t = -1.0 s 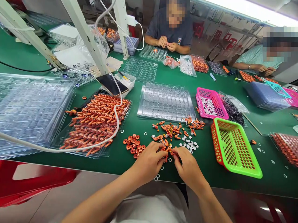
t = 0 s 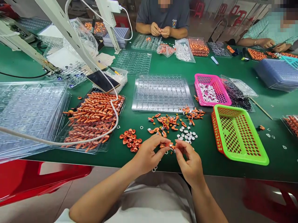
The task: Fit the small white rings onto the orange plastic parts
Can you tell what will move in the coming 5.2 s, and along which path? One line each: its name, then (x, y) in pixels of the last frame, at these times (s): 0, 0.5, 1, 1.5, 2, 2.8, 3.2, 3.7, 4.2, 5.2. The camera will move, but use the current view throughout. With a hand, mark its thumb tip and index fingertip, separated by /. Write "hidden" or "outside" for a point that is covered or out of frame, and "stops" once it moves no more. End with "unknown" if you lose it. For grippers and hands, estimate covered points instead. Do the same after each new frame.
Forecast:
orange plastic figure part: (173, 147) (185, 151) (181, 155) (178, 156) (181, 161) (178, 160) (178, 161) (181, 162) (177, 165) (176, 168)
small white ring: hidden hidden hidden hidden hidden hidden hidden hidden (179, 162) (174, 168)
left hand: (169, 148)/(171, 145) (169, 146)/(175, 141) (183, 160)/(181, 158) (175, 156)/(173, 155) (175, 162)/(180, 163) (172, 160)/(177, 160) (173, 159)/(174, 162) (174, 160)/(176, 163) (179, 162)/(177, 162) (178, 166)/(172, 170)
right hand: (177, 150)/(175, 142) (188, 150)/(188, 141) (185, 161)/(187, 157) (180, 164)/(185, 160) (176, 165)/(175, 156) (178, 162)/(177, 159) (177, 160)/(176, 162) (179, 161)/(178, 163) (181, 162)/(179, 163) (178, 166)/(176, 168)

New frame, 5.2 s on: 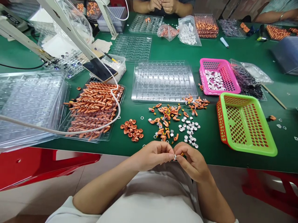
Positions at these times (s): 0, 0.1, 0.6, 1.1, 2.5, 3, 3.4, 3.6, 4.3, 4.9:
orange plastic figure part: (176, 157) (176, 158) (175, 162) (174, 161) (180, 158) (177, 158) (179, 153) (190, 152) (203, 157) (201, 156)
small white ring: (175, 157) (174, 158) (173, 160) (172, 157) (180, 155) (177, 153) (180, 149) (191, 148) (205, 152) hidden
left hand: (178, 156)/(172, 159) (178, 156)/(171, 160) (173, 159)/(170, 161) (169, 157)/(167, 159) (134, 120)/(135, 119) (137, 117)/(136, 119) (162, 135)/(164, 132) (154, 136)/(157, 136) (186, 137)/(186, 137) (185, 137)/(187, 139)
right hand: (178, 156)/(177, 157) (178, 157)/(177, 158) (176, 159)/(176, 163) (175, 157)/(176, 162) (183, 153)/(183, 160) (180, 152)/(179, 159) (183, 150)/(180, 155) (194, 148)/(192, 153) (208, 152)/(205, 156) (205, 155)/(203, 158)

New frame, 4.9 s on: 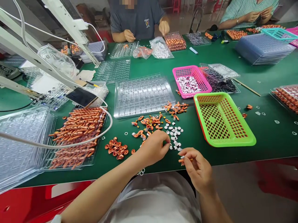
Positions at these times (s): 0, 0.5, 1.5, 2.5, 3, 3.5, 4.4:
orange plastic figure part: (182, 161) (176, 162) (163, 163) (161, 161) (161, 161) (162, 162) (159, 160)
left hand: (167, 144)/(170, 145) (162, 153)/(166, 155) (155, 158)/(157, 154) (156, 158)/(159, 155) (156, 159)/(160, 157) (155, 160)/(160, 159) (156, 160)/(160, 157)
right hand: (186, 159)/(185, 163) (172, 167)/(169, 169) (166, 160)/(164, 163) (160, 157)/(161, 161) (160, 157)/(161, 161) (159, 159)/(162, 163) (160, 158)/(160, 159)

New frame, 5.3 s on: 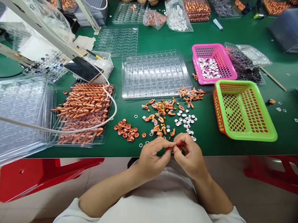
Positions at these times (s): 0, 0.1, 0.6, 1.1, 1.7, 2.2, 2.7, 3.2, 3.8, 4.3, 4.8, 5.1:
orange plastic figure part: (176, 147) (176, 147) (176, 146) (176, 151) (178, 149) (172, 156) (177, 155) (178, 151) (170, 152) (173, 150) (175, 146) (175, 146)
round copper-orange cap: (144, 135) (144, 135) (144, 135) (144, 135) (144, 135) (144, 135) (144, 135) (144, 136) (163, 141) (169, 142) (171, 144) (172, 146)
left hand: (171, 148)/(178, 146) (169, 147)/(176, 145) (173, 146)/(174, 144) (172, 149)/(172, 149) (173, 149)/(174, 148) (172, 158)/(167, 155) (154, 155)/(152, 154) (145, 137)/(145, 134) (161, 143)/(166, 140) (169, 144)/(172, 141) (171, 147)/(176, 143) (172, 148)/(178, 144)
right hand: (174, 147)/(177, 147) (174, 147)/(176, 146) (173, 149)/(174, 145) (171, 156)/(173, 147) (175, 152)/(174, 147) (176, 159)/(172, 158) (182, 156)/(180, 158) (183, 146)/(182, 150) (176, 154)/(173, 154) (178, 150)/(174, 149) (176, 144)/(175, 147) (178, 144)/(176, 147)

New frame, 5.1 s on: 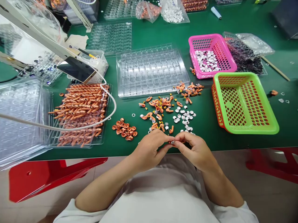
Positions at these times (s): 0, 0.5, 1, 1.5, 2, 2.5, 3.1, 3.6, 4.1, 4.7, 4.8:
left hand: (171, 146)/(176, 142) (173, 145)/(176, 142) (170, 143)/(173, 140) (171, 143)/(175, 140) (171, 143)/(175, 139) (169, 144)/(172, 140) stops
right hand: (176, 141)/(174, 145) (176, 140)/(175, 143) (177, 140)/(177, 144) (176, 140)/(177, 144) (174, 140)/(175, 143) (173, 141)/(173, 144) (172, 145)/(169, 146) (169, 148)/(166, 143) (171, 145)/(170, 146) (171, 142)/(174, 148) (172, 142)/(175, 148)

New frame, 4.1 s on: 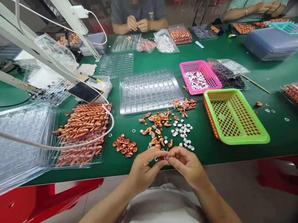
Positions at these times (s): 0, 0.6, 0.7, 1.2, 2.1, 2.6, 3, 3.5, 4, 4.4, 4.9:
left hand: (167, 160)/(170, 156) (167, 161)/(170, 156) (167, 161)/(169, 155) (167, 160)/(172, 155) (167, 161)/(171, 157) (167, 161)/(170, 157) (165, 161)/(166, 156) (164, 164)/(166, 158) (164, 167)/(164, 159) (164, 163)/(169, 158) (165, 161)/(168, 156)

